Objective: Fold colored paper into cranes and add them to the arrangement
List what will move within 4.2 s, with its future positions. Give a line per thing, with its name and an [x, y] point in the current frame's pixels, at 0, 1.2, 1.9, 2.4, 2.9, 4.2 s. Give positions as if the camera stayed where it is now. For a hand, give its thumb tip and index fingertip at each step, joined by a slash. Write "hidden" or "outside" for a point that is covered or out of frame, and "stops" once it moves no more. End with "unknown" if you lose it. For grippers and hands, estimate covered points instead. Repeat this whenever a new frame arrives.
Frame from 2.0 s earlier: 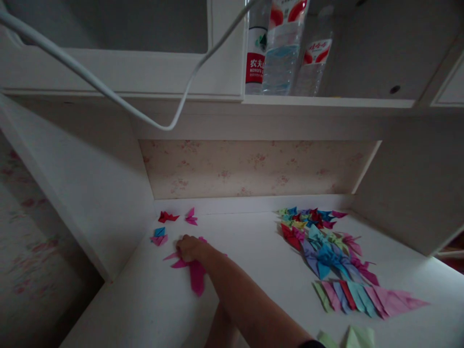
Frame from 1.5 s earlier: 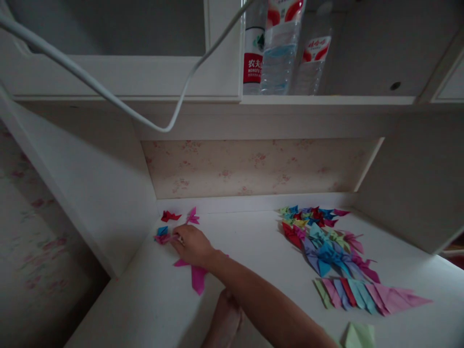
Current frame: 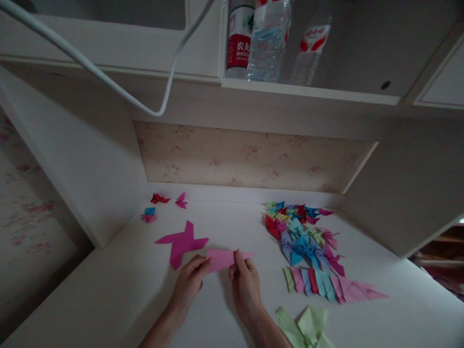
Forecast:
light pink pointed folded paper: [223, 259] [224, 268] [224, 276] [233, 259] [372, 287] [368, 292]
left hand: [214, 260]/[211, 272] [209, 261]/[211, 263] [224, 265]/[222, 278] [237, 254]/[236, 262] [363, 279]/[362, 280] [254, 256]/[253, 264]
right hand: [239, 251]/[235, 261] [244, 251]/[235, 259] [239, 253]/[234, 267] [253, 247]/[237, 253] [243, 246]/[223, 260] [224, 262]/[219, 269]

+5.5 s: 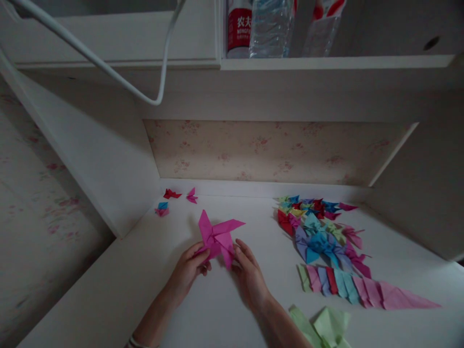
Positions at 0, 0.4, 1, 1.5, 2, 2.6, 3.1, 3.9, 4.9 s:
large magenta paper pinwheel: [218, 239] [225, 254] [223, 260] [223, 260] [221, 257] [223, 259] [222, 260] [330, 321] outside
left hand: [213, 251]/[214, 249] [220, 259]/[224, 259] [217, 252]/[220, 259] [220, 259]/[222, 260] [221, 258]/[221, 263] [222, 259]/[222, 264] [222, 260]/[221, 265] [215, 253]/[218, 260] [219, 262]/[219, 275]
right hand: [239, 248]/[236, 241] [232, 253]/[227, 251] [229, 255]/[224, 261] [237, 247]/[228, 254] [225, 261]/[222, 263] [224, 264]/[223, 266] [226, 262]/[224, 262] [337, 301]/[331, 307] [307, 325]/[313, 301]

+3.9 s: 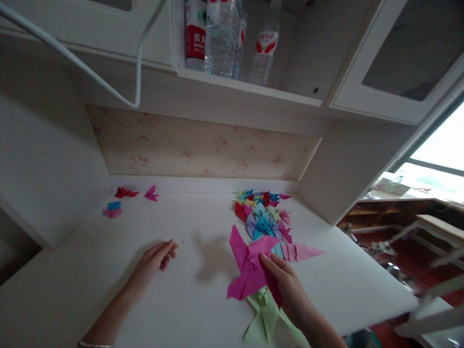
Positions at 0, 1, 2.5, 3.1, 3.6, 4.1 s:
large magenta paper pinwheel: [254, 268] [272, 284] stops
small light pink paper crane: [112, 213] [112, 213] [125, 207] [184, 237] [184, 234] [180, 231]
left hand: [173, 243]/[177, 250] [178, 250]/[177, 262] [125, 205]/[127, 210] [179, 235]/[181, 233] [179, 237]/[181, 237] [173, 234]/[176, 235]
right hand: [261, 256]/[259, 262] [244, 280]/[250, 262] [175, 241]/[172, 244] [192, 228]/[186, 234] [191, 227]/[186, 228] [187, 230]/[185, 231]

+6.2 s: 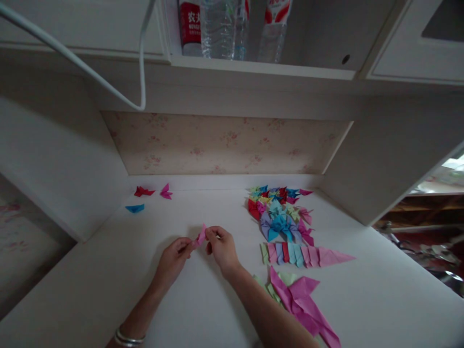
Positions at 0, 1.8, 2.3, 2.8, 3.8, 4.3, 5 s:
magenta paper crane: [165, 192] [165, 192] [165, 192] [165, 192] [167, 195] [208, 237] [221, 245]
left hand: [196, 242]/[195, 244] [307, 189]/[303, 190] [235, 223]/[235, 230] [185, 252]/[175, 260] [186, 252]/[181, 259] [192, 248]/[192, 255] [223, 249]/[223, 248]

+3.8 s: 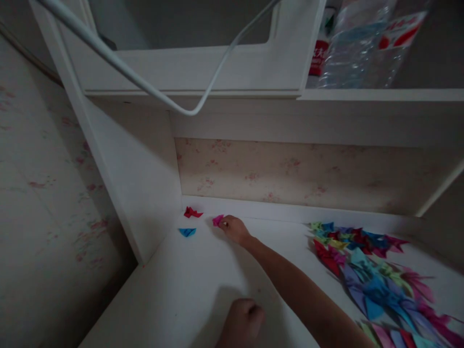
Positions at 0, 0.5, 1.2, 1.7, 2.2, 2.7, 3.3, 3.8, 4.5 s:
magenta paper crane: [218, 221] [288, 297] [308, 314] [307, 324] [299, 316] [318, 347] outside [311, 343] [307, 339]
left hand: [259, 313]/[256, 324] [278, 315]/[274, 324] [332, 334]/[320, 326] [329, 344]/[327, 337] [313, 331]/[318, 340] outside [321, 347]/outside [318, 343]/outside [316, 336]/outside
right hand: [222, 225]/[219, 226] [306, 310]/[308, 308] [352, 320]/[330, 301] outside/[323, 321] [349, 323]/[326, 309] outside/[337, 344] outside outside outside

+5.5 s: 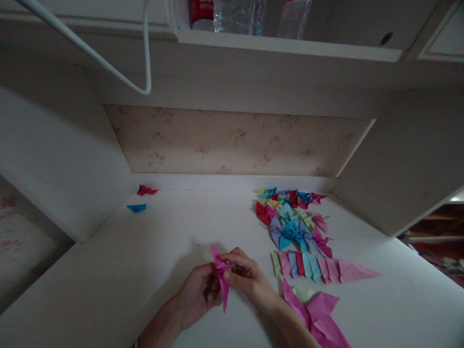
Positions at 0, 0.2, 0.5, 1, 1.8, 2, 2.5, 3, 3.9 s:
magenta paper crane: [221, 272] [221, 275] [220, 274] [220, 271] [221, 269] [221, 270] [221, 268] [251, 239] [336, 240]
left hand: [223, 267]/[222, 271] [224, 266]/[226, 271] [224, 267]/[223, 272] [223, 267]/[222, 272] [223, 268]/[219, 277] [223, 269]/[219, 278] [224, 267]/[220, 278] [222, 255]/[216, 276] [220, 253]/[218, 273]
right hand: [225, 275]/[220, 260] [220, 283]/[216, 263] [220, 281]/[215, 270] [222, 279]/[219, 276] [224, 273]/[220, 277] [224, 272]/[221, 279] [224, 270]/[220, 276] [261, 241]/[258, 249] [340, 238]/[336, 239]

